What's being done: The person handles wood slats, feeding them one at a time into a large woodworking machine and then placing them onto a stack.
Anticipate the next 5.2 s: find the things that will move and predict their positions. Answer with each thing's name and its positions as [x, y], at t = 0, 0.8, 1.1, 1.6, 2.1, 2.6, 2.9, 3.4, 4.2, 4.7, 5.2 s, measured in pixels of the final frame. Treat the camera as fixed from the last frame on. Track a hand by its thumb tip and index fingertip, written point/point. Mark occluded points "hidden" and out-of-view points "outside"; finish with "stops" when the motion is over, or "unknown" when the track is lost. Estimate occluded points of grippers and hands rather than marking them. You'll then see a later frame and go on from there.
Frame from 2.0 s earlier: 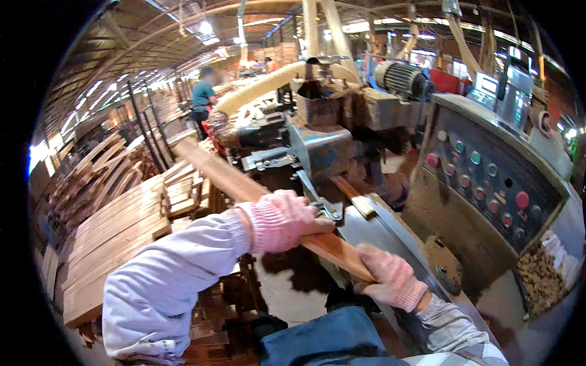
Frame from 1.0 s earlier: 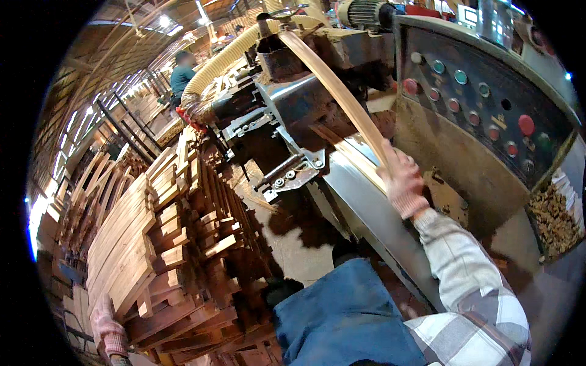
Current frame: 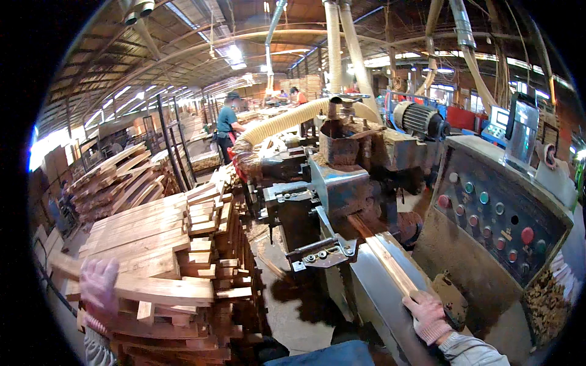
wooden slat: [385, 258] [357, 232] hidden hidden hidden hidden hidden hidden hidden hidden hidden
wooden slat: [128, 289] [401, 308] [404, 291] [375, 238] [360, 219] hidden hidden hidden hidden hidden hidden
wooden slat: [130, 281] [412, 302] [423, 278] [373, 216] [403, 280] [370, 246] hidden hidden hidden hidden hidden
wooden slat: [128, 265] [128, 265] [128, 265] [128, 265] [131, 275] [230, 264] [371, 278] [375, 256] [353, 224] hidden hidden
wooden slat: [128, 258] [128, 258] [128, 258] [128, 258] [131, 265] [232, 258] [379, 273] [390, 229] [398, 283] [367, 249] [362, 228]
wooden slat: hidden hidden hidden hidden [130, 266] [130, 266] [130, 266] [130, 266] [124, 268] [217, 263] [409, 298]
wooden slat: hidden hidden hidden hidden [129, 259] [129, 259] [129, 259] [129, 259] [123, 261] [218, 257] [419, 294]
left hand: [116, 282]/[114, 265] [329, 271]/[347, 253] [218, 247]/[226, 223] [106, 285]/[105, 260] [110, 282]/[108, 263] [240, 266]/[250, 253] [336, 257]/[351, 245] [115, 251]/[120, 232] [105, 274]/[109, 252] [232, 266]/[240, 251] [225, 215]/[242, 194]
right hand: [414, 309]/[410, 302] outside/[440, 340] [432, 354]/[449, 325] [389, 274]/[398, 251] [424, 333]/[423, 322] [340, 298]/[345, 261] [399, 351]/[419, 313] [408, 295]/[419, 266] [431, 339]/[426, 321] [360, 279]/[356, 257] [435, 361]/[450, 331]

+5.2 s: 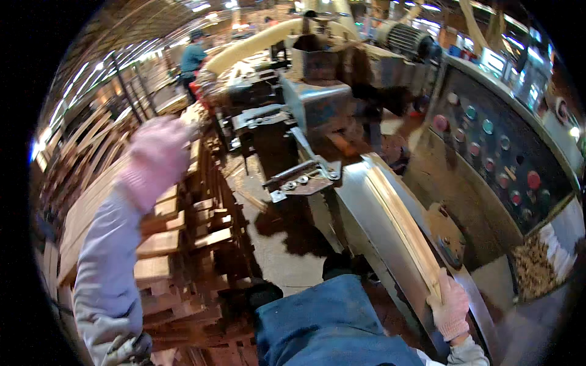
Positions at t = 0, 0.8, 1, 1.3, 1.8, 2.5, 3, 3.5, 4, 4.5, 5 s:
wooden slat: [401, 229] [349, 145] [349, 145] hidden hidden hidden hidden hidden hidden hidden hidden
wooden slat: [409, 224] [376, 172] [400, 221] [374, 179] [360, 157] hidden hidden hidden hidden hidden hidden
wooden slat: [104, 233] [104, 233] [104, 233] [105, 219] [249, 175] [360, 182] hidden hidden hidden hidden hidden
wooden slat: [100, 225] [100, 225] [100, 225] [103, 211] [259, 169] [369, 126] [380, 195] [373, 181] [350, 164] hidden hidden
wooden slat: hidden hidden hidden hidden [100, 221] [100, 221] [100, 221] [103, 214] [234, 172] [394, 231] [355, 155]
wooden slat: hidden hidden hidden hidden [96, 213] [96, 213] [96, 213] [99, 207] [238, 165] [407, 225] [350, 117]
left hand: [180, 152]/[196, 122] [87, 259]/[84, 230] [85, 254]/[80, 228] [82, 241]/[83, 214] [278, 187]/[302, 171] [89, 215]/[90, 202] [96, 236]/[91, 209] [95, 226]/[95, 199] [283, 205]/[289, 191] [137, 163]/[145, 136] [93, 228]/[93, 200]
right hand: [431, 301]/[446, 269] [403, 252]/[413, 227] [422, 285]/[425, 263] [392, 224]/[388, 209] [325, 267]/[330, 214] [389, 217]/[405, 187] [414, 276]/[423, 245] [400, 236]/[396, 220] [305, 253]/[310, 200] [427, 299]/[442, 271] [375, 186]/[387, 161]

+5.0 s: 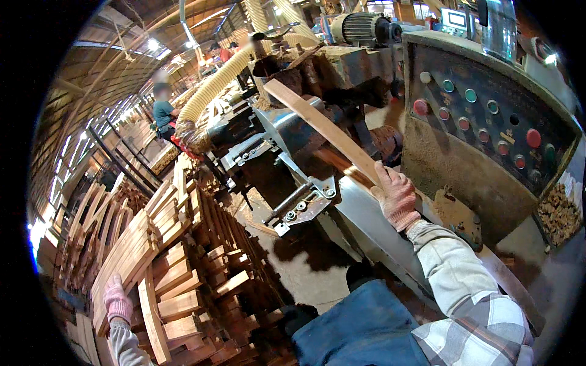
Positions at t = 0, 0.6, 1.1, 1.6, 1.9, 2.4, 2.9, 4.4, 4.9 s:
wooden slat: [346, 167] [317, 156] hidden hidden hidden hidden hidden hidden hidden
wooden slat: [330, 131] [390, 208] [334, 183] [334, 183] hidden hidden hidden hidden hidden
wooden slat: [126, 279] [126, 289] [211, 231] [423, 239] [379, 196] [332, 162] [321, 156] hidden hidden
wooden slat: [123, 273] [122, 282] [209, 224] [440, 228] [412, 167] [317, 131] [413, 218] hidden hidden
wooden slat: hidden hidden [104, 264] [114, 252] [119, 247] [121, 249] [120, 247] [355, 178] [332, 162]
wooden slat: hidden hidden [108, 269] [117, 256] [121, 249] [122, 250] [119, 247] [347, 122] [412, 226]
left hand: [122, 299]/[114, 275] [116, 298]/[113, 278] [231, 235]/[230, 226] [152, 208]/[145, 198] [122, 239]/[119, 246] [133, 243]/[128, 253] [133, 255]/[120, 234] [137, 298]/[122, 281] [122, 309]/[114, 288]
right hand: [376, 191]/[380, 163] [436, 253]/[428, 238] [329, 246]/[312, 205] [473, 287]/[478, 259] [450, 244]/[456, 219] [369, 199]/[368, 171] [457, 276]/[458, 256] [393, 193]/[395, 166] [460, 290]/[460, 264]

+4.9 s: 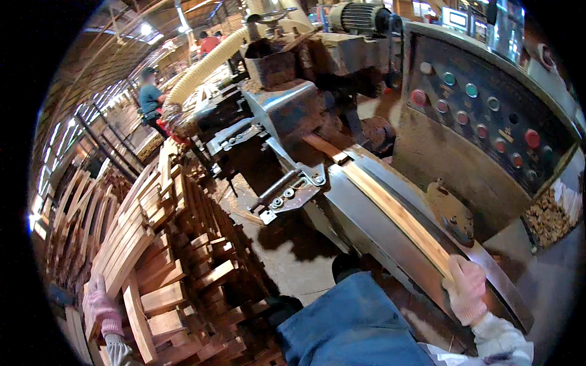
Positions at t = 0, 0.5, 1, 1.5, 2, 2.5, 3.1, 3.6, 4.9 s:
wooden slat: [403, 218] [346, 170] hidden hidden hidden hidden hidden hidden hidden
wooden slat: [119, 270] [144, 270] [348, 202] [385, 205] [318, 149] hidden hidden hidden hidden
wooden slat: [114, 263] [137, 265] [356, 192] [391, 159] [347, 161] [371, 188] [320, 180] hidden hidden
wooden slat: [108, 268] [108, 268] [108, 268] [108, 268] [113, 272] [112, 273] [248, 178] [402, 221] hidden
wooden slat: [103, 262] [103, 262] [103, 262] [103, 262] [108, 264] [110, 265] [250, 171] [411, 206] [353, 174]
left hand: [105, 298]/[97, 275] [140, 260]/[138, 242] [315, 183]/[325, 171] [115, 264]/[108, 241] [120, 295]/[102, 273] [110, 284]/[101, 264] [289, 203]/[287, 194] [85, 288]/[77, 281] unknown
right hand: [450, 285]/[451, 259] [379, 197]/[373, 181] [409, 277]/[420, 227] [427, 242]/[434, 207] [393, 232]/[399, 198] [418, 242]/[411, 220] [340, 264]/[332, 206] [448, 283]/[455, 248] [395, 213]/[388, 195]

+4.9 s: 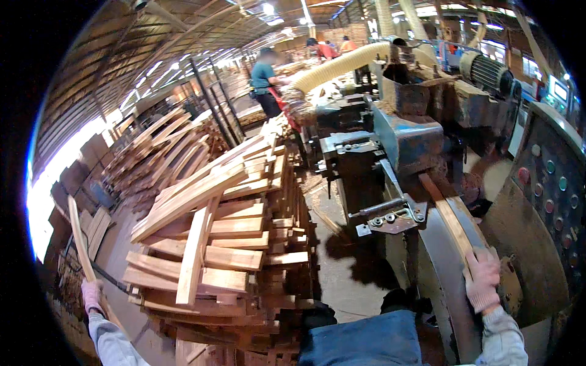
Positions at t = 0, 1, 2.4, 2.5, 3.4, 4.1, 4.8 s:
wooden slat: [90, 270] [464, 290] hidden hidden hidden hidden hidden
wooden slat: [86, 272] [476, 287] [450, 215] [446, 211] hidden hidden hidden
wooden slat: [188, 204] hidden [190, 199] [191, 201] [467, 265] [435, 190] hidden
wooden slat: [185, 197] hidden [189, 191] [190, 193] [484, 253] [459, 254] [447, 207]
wooden slat: hidden hidden hidden hidden [202, 185] [192, 197] [251, 189]
wooden slat: hidden hidden hidden hidden [200, 179] [190, 190] [250, 182]
left hand: [98, 280]/[94, 278] [205, 167]/[216, 141] [182, 203]/[185, 183] [185, 201]/[189, 182] [206, 186]/[213, 168] [188, 200]/[192, 180] [273, 193]/[274, 186]
right hand: [469, 272]/[470, 253] [471, 365]/[493, 334] [463, 261]/[466, 246] [459, 257]/[462, 241] [487, 336]/[504, 313] [476, 331]/[491, 306] [439, 250]/[445, 224]

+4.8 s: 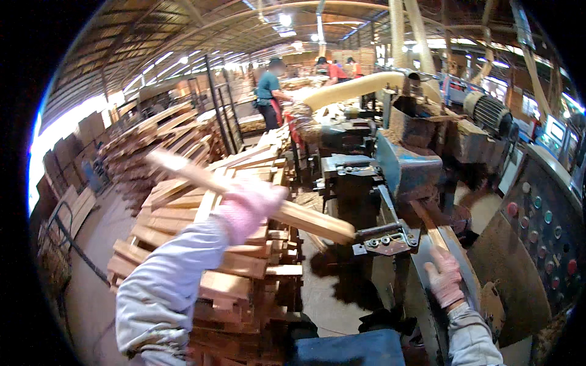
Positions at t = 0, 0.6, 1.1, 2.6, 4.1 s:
wooden slat: [249, 199] [453, 310] [438, 248] hidden hidden
wooden slat: [252, 192] [461, 308] [478, 198] [435, 245] hidden
wooden slat: [224, 164] [224, 164] [210, 168] [417, 234] [450, 286]
wooden slat: [187, 248] [187, 248] [187, 248] [187, 248] [198, 198]
wooden slat: [196, 245] [196, 245] [196, 245] [196, 245] [201, 200]
left hand: [270, 206]/[272, 199] [277, 151]/[285, 140] [208, 175]/[201, 166] [415, 249]/[399, 221] [197, 196]/[194, 194]
right hand: [424, 272]/[431, 249] outside/[481, 349] [472, 282]/[484, 262] [416, 327]/[437, 282] [459, 343]/[464, 327]

